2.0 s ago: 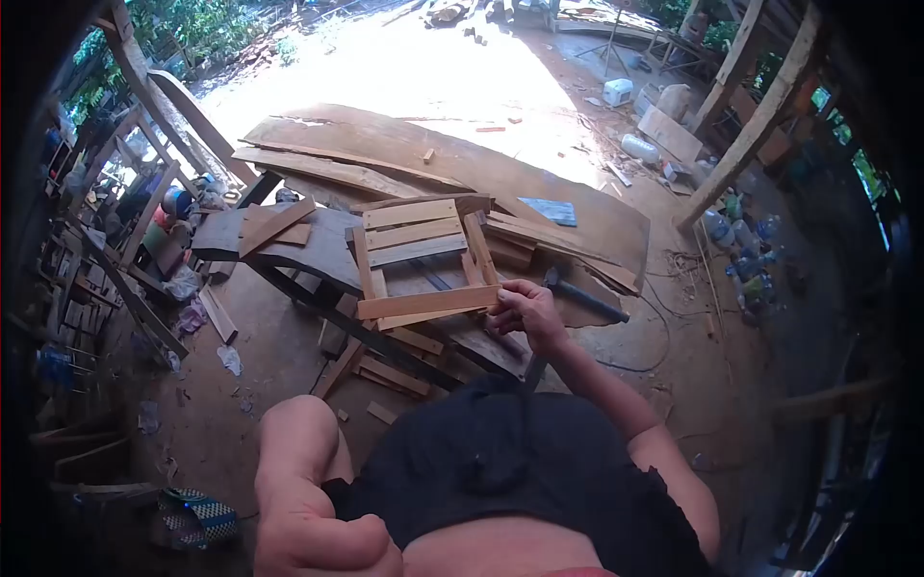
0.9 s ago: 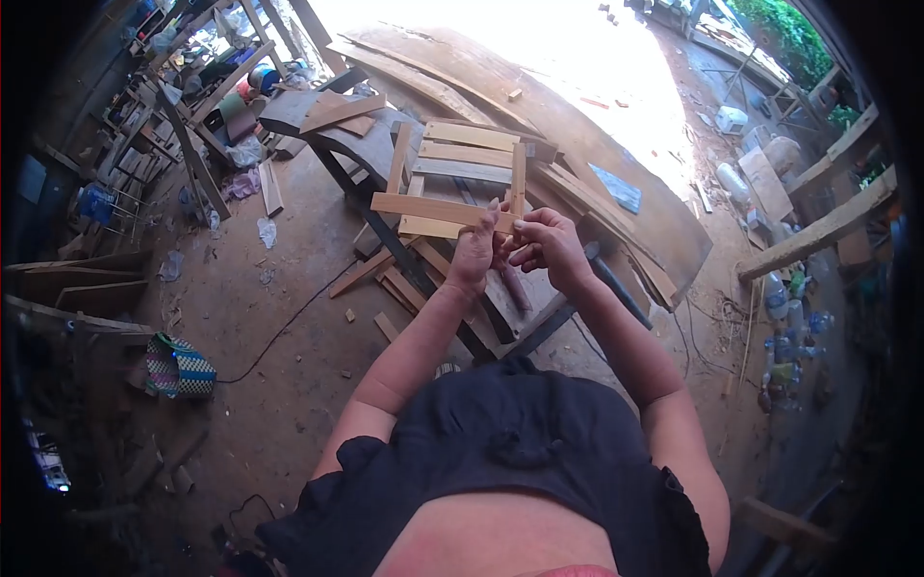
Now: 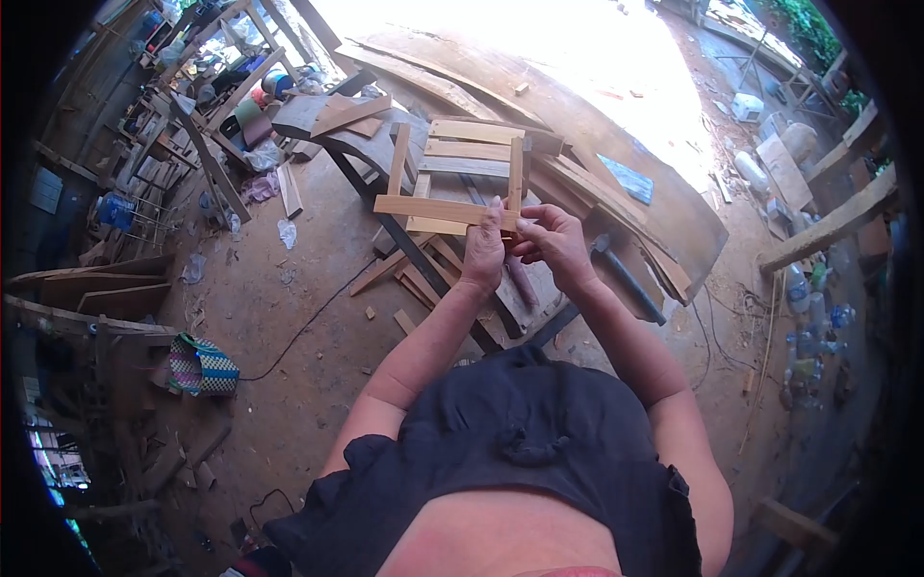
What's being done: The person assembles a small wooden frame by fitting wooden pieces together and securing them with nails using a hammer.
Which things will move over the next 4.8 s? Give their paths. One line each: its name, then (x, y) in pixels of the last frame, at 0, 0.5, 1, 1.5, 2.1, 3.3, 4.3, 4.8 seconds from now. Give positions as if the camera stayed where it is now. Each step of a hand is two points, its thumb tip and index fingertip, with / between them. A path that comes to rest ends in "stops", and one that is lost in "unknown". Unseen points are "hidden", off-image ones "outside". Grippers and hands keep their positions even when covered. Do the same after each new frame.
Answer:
flat wooden slat: (440, 211) (442, 205) (443, 212) (439, 214) (433, 205) (438, 200) (435, 200) (414, 206)
left hand: (492, 200)/(516, 202) (503, 202)/(521, 210) (503, 199)/(520, 208) (501, 202)/(521, 211) (500, 200)/(516, 205) (502, 193)/(518, 205) (502, 195)/(514, 205) (476, 196)/(493, 207)
right hand: (523, 221)/(519, 219) (522, 214)/(518, 213) (529, 216)/(524, 216) (525, 212)/(520, 214) (519, 211)/(516, 212) (523, 210)/(520, 212) (536, 231)/(533, 227) (554, 267)/(557, 260)

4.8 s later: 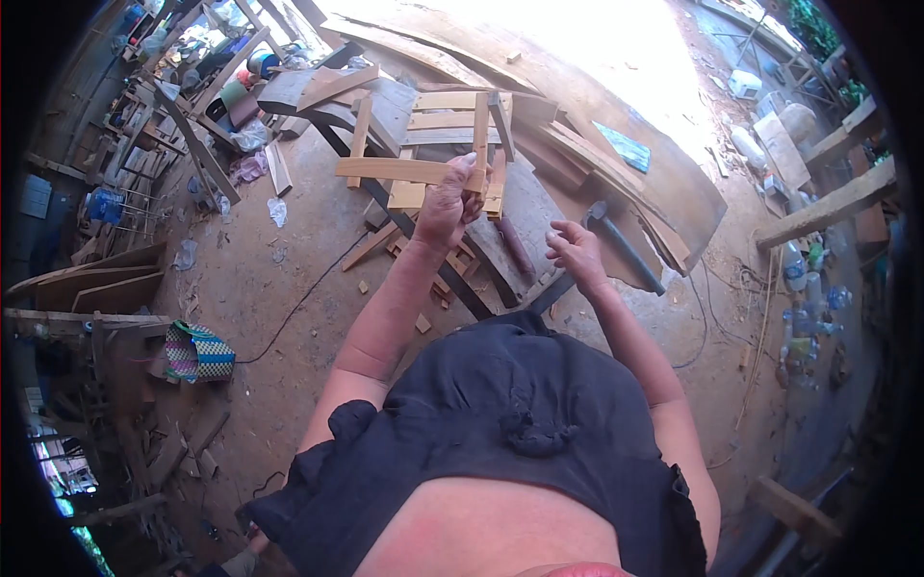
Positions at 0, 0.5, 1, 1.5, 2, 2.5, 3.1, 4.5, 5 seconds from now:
small slatted wooden frame: (437, 141) (455, 148) (463, 142) (464, 149) (466, 150) (469, 151) (437, 161) (413, 155) (417, 152)
flat wooden slat: (401, 170) (409, 180) (417, 173) (438, 183) (440, 187) (439, 199) (418, 202) stops
long blade with reddish handle: (510, 238) (510, 232) (575, 206) (639, 155) (634, 156) stops
left hand: (466, 158)/(485, 169) (458, 166)/(481, 175) (474, 162)/(493, 172) (500, 182)/(515, 192) (498, 187)/(513, 195) (495, 191)/(514, 196) (484, 193)/(513, 200) (340, 118)/(357, 123) (363, 116)/(379, 119)
right hand: (550, 233)/(553, 226) (516, 256)/(521, 237) (620, 272)/(620, 254) (676, 205)/(673, 191) (660, 184)/(670, 172) (554, 227)/(544, 216) (504, 235)/(504, 204) (506, 208)/(498, 217) (506, 206)/(498, 214)

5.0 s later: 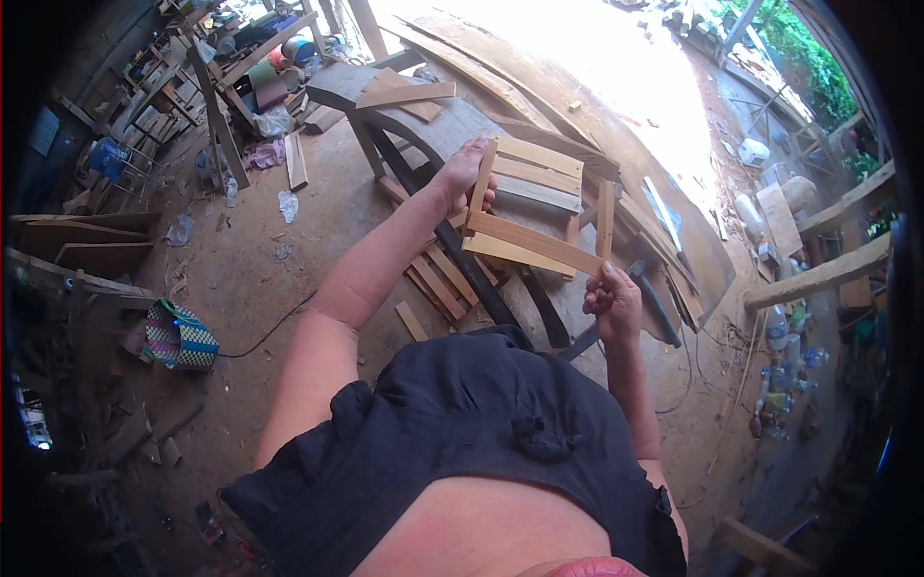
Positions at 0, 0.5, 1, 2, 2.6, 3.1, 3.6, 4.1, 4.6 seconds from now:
small slatted wooden frame: (534, 195) (534, 197) (537, 197) (543, 196) (555, 196) (580, 204) (586, 203) (574, 194) (571, 188)
flat wooden slat: (534, 242) (530, 250) (530, 251) (536, 255) (560, 261) (504, 252) (579, 290) (547, 270) (552, 269)
left hand: (480, 141)/(487, 147) (484, 149)/(492, 159) (496, 184)/(474, 166) (488, 209)/(467, 180) (571, 250)/(567, 216) (610, 265)/(603, 267) (611, 268)/(602, 260) (605, 267)/(606, 257) (603, 265)/(604, 252)
right hand: (611, 265)/(600, 270) (606, 265)/(595, 270) (604, 265)/(594, 271) (608, 268)/(593, 274) (609, 267)/(594, 277) (615, 265)/(602, 273) (614, 262)/(600, 271) (619, 279)/(608, 279) (583, 228)/(603, 192)

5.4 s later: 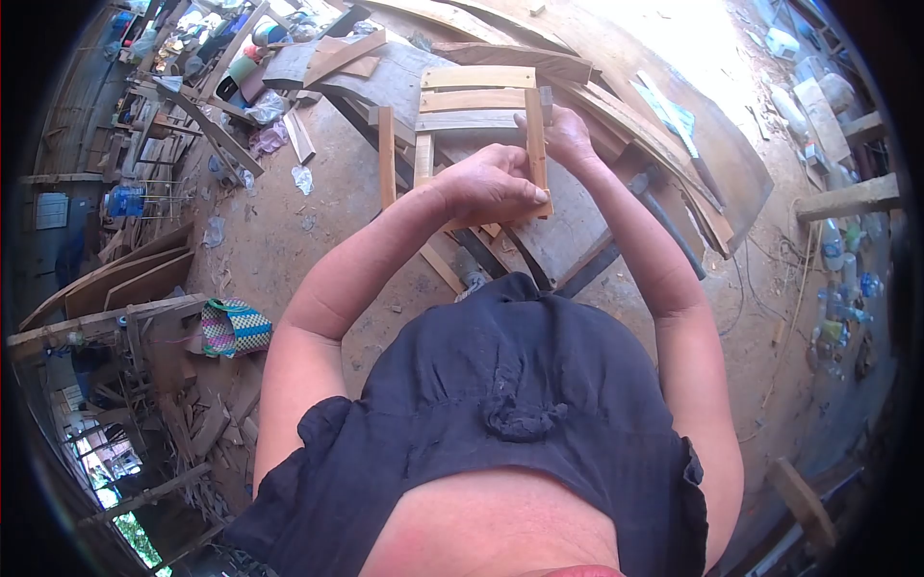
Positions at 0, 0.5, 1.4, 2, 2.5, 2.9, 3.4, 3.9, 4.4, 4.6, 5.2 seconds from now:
small slatted wooden frame: (469, 124) (417, 186) (403, 233) (405, 232) (413, 228) (409, 230) (412, 227) (357, 222) (396, 79) (443, 72) (449, 76)
flat wooden slat: (469, 222) (458, 277) (451, 276) (464, 277) (471, 284) (471, 278) (500, 237) (543, 212) (537, 207) (538, 205) (570, 195)
left hand: (546, 200)/(550, 180) (505, 226)/(507, 204) (464, 230)/(461, 222) (473, 233)/(474, 225) (480, 240)/(478, 230) (469, 232)/(474, 231) (449, 223)/(449, 224) (372, 218)/(368, 221) (423, 94)/(425, 100) (473, 88)/(471, 94) (563, 207)/(574, 185)
right hand: (523, 121)/(531, 116) (455, 155)/(463, 151) (428, 198)/(421, 190) (477, 214)/(480, 214) (494, 242)/(484, 239) (495, 238)/(485, 238) (558, 184)/(552, 190) (609, 192)/(602, 195) (600, 194)/(594, 196) stops

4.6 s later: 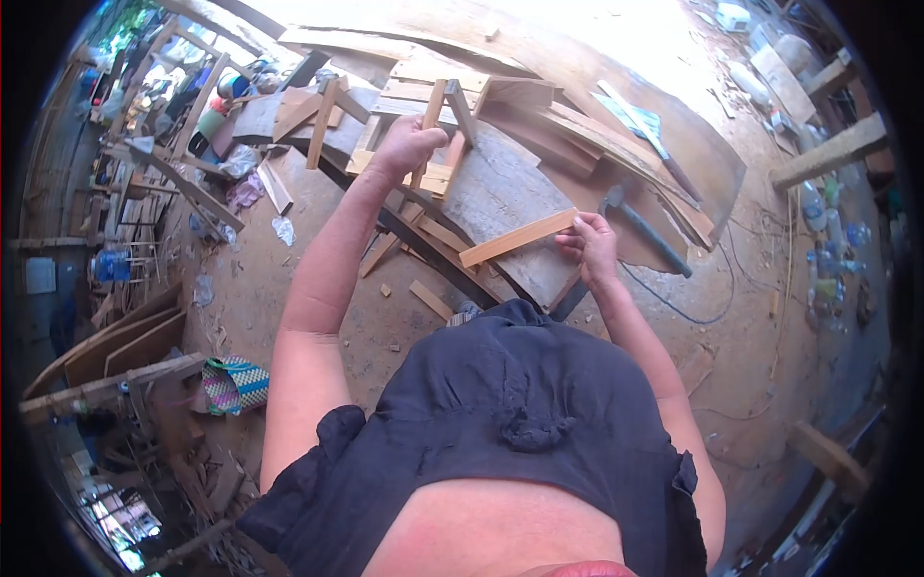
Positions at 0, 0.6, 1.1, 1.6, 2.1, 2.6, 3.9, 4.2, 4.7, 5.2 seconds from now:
flat wooden slat: (520, 237) (550, 224) (505, 241) (509, 245) (519, 245) (528, 241) (518, 238) (529, 237) (544, 248) (563, 242)
left hand: (441, 134)/(440, 140) (545, 240)/(552, 216) (549, 251)/(557, 221) (552, 258)/(558, 222) (568, 286)/(559, 222) (569, 296)/(560, 221) (567, 294)/(557, 221) (566, 294)/(559, 219) (566, 299)/(564, 224) (565, 290)/(559, 224)
right hand: (578, 218)/(575, 217) (573, 216)/(572, 216) (571, 221)/(571, 217) (574, 222)/(573, 217) (578, 222)/(575, 218) (636, 173)/(654, 145) (640, 170)/(640, 139) (659, 174)/(672, 146) (680, 345)/(686, 347) (566, 425)/(563, 422)

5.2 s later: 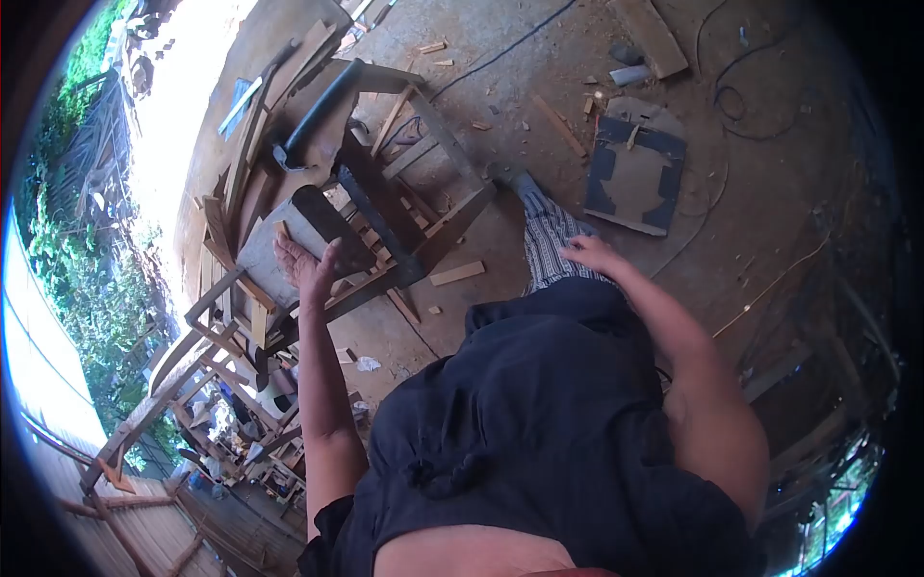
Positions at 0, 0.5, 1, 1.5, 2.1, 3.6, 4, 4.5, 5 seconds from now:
flat wooden slat: (286, 242) (285, 246) (280, 242) (277, 241) (268, 252) hidden hidden hidden hidden
left hand: (337, 242)/(279, 236) (338, 240)/(278, 238) (337, 242)/(274, 233) (316, 223)/(275, 232) (276, 227)/(272, 242) outside outside outside (338, 25)/(348, 25)
right hand: (560, 252)/(572, 244) (589, 249)/(597, 247) (597, 113)/(609, 113) outside outside outside (324, 14)/(324, 11) (333, 26)/(330, 30) (349, 16)/(347, 19)

